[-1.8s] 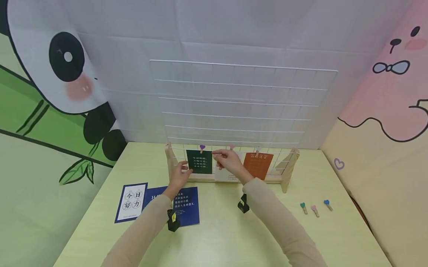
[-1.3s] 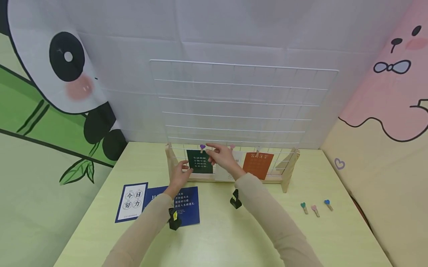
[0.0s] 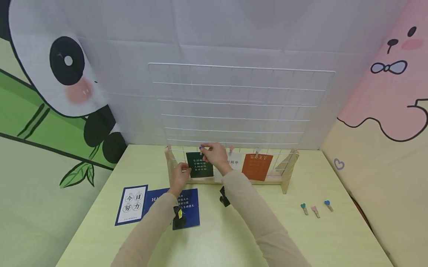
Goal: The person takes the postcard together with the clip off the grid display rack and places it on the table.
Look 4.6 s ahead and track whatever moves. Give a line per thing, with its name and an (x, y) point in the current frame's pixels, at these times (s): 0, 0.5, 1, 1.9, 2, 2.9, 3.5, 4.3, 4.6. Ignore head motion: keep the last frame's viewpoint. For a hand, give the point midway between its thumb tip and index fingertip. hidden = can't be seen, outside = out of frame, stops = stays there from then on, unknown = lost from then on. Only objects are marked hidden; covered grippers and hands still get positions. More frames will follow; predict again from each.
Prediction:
dark green postcard: (200, 165) (200, 166) (200, 167) (200, 171) (201, 172) (209, 178) (214, 183) (218, 189) (219, 192)
purple heart clip: (201, 150) (201, 151) (203, 150) (207, 152) (207, 152) (215, 158) (226, 163) (238, 172) (242, 176)
left hand: (184, 167) (184, 168) (184, 168) (184, 174) (185, 174) (192, 180) (197, 184) (201, 190) (201, 192)
right hand: (195, 147) (195, 147) (196, 146) (201, 147) (201, 147) (209, 154) (221, 160) (231, 169) (235, 174)

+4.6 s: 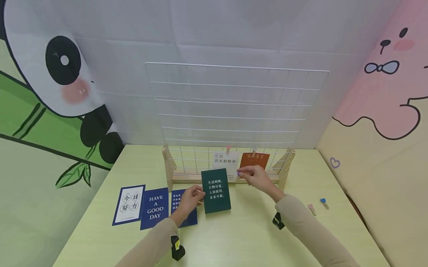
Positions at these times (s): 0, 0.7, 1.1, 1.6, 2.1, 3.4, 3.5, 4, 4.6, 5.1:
dark green postcard: (216, 191) (216, 196) (215, 199) (214, 202) (213, 204) stops
purple heart clip: (239, 175) (249, 181) (258, 185) (273, 191) (286, 196) (295, 206) stops
left hand: (199, 191) (198, 196) (198, 199) (197, 201) (195, 203) (192, 204) (192, 204) (192, 198) (193, 192) (197, 187)
right hand: (232, 173) (241, 178) (251, 182) (266, 187) (279, 192) (287, 203) (287, 203) (289, 201) (277, 187) (266, 179)

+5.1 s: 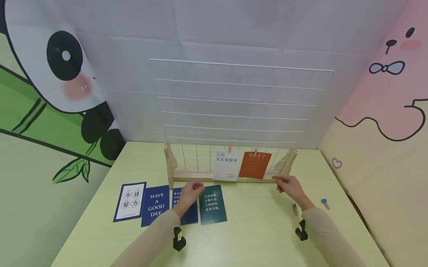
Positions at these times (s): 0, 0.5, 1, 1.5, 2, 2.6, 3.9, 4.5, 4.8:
left hand: (198, 186) (201, 178) (203, 175) (206, 170) (207, 168) (209, 166) (209, 168) stops
right hand: (267, 178) (254, 170) (244, 167) (238, 161) (231, 153) (225, 146) stops

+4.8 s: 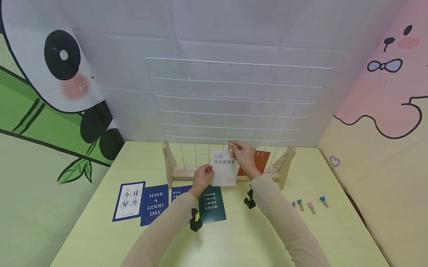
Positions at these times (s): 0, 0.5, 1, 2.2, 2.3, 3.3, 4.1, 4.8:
white postcard with gray text: (225, 168) (224, 172) (225, 174) (232, 186) (233, 189) (237, 198) (237, 202) (237, 203)
pink heart clip: (229, 148) (229, 151) (233, 155) (246, 170) (248, 172) (268, 190) (281, 202) (282, 203)
left hand: (208, 170) (208, 174) (208, 176) (216, 187) (216, 190) (221, 199) stops
right hand: (224, 143) (222, 147) (226, 151) (239, 166) (241, 168) (261, 185) (273, 197) (275, 198)

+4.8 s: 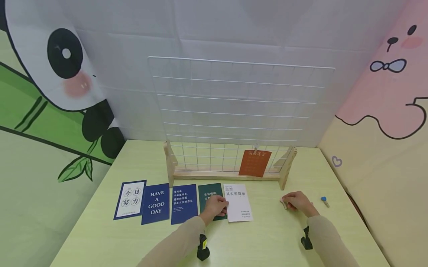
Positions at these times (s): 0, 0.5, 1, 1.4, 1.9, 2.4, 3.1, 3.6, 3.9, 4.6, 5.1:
orange postcard: (255, 163) (255, 163) (255, 163) (255, 163) (255, 163) (255, 163) (254, 163) (255, 166) (256, 167) (254, 171) (255, 175)
left hand: (222, 201) (220, 198) (221, 182) (227, 173) (233, 163) (236, 159) (240, 155) (239, 155) (239, 155) (237, 159) (237, 162)
right hand: (276, 198) (277, 194) (272, 171) (261, 153) (255, 143) (252, 144) (250, 144) (250, 144) (250, 144) (253, 142) (255, 145)

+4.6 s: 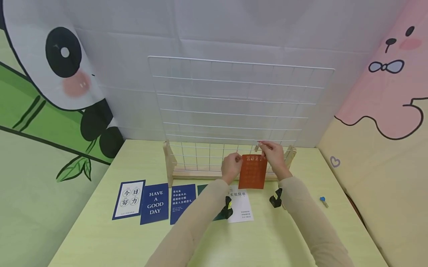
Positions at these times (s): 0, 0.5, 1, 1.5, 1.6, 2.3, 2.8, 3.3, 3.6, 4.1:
orange postcard: (253, 171) (254, 175) (258, 181) (262, 190) (262, 192) (265, 204) (267, 208) stops
white heart clip: (257, 147) (260, 150) (263, 155) (272, 166) (273, 168) (282, 187) (287, 195) (288, 198) (287, 200) (288, 202)
left hand: (236, 159) (236, 162) (237, 167) (240, 176) (241, 178) (244, 189) stops
right hand: (252, 142) (254, 145) (258, 151) (266, 163) (268, 165) (275, 182) (281, 190) (281, 193) (280, 195) (281, 198)

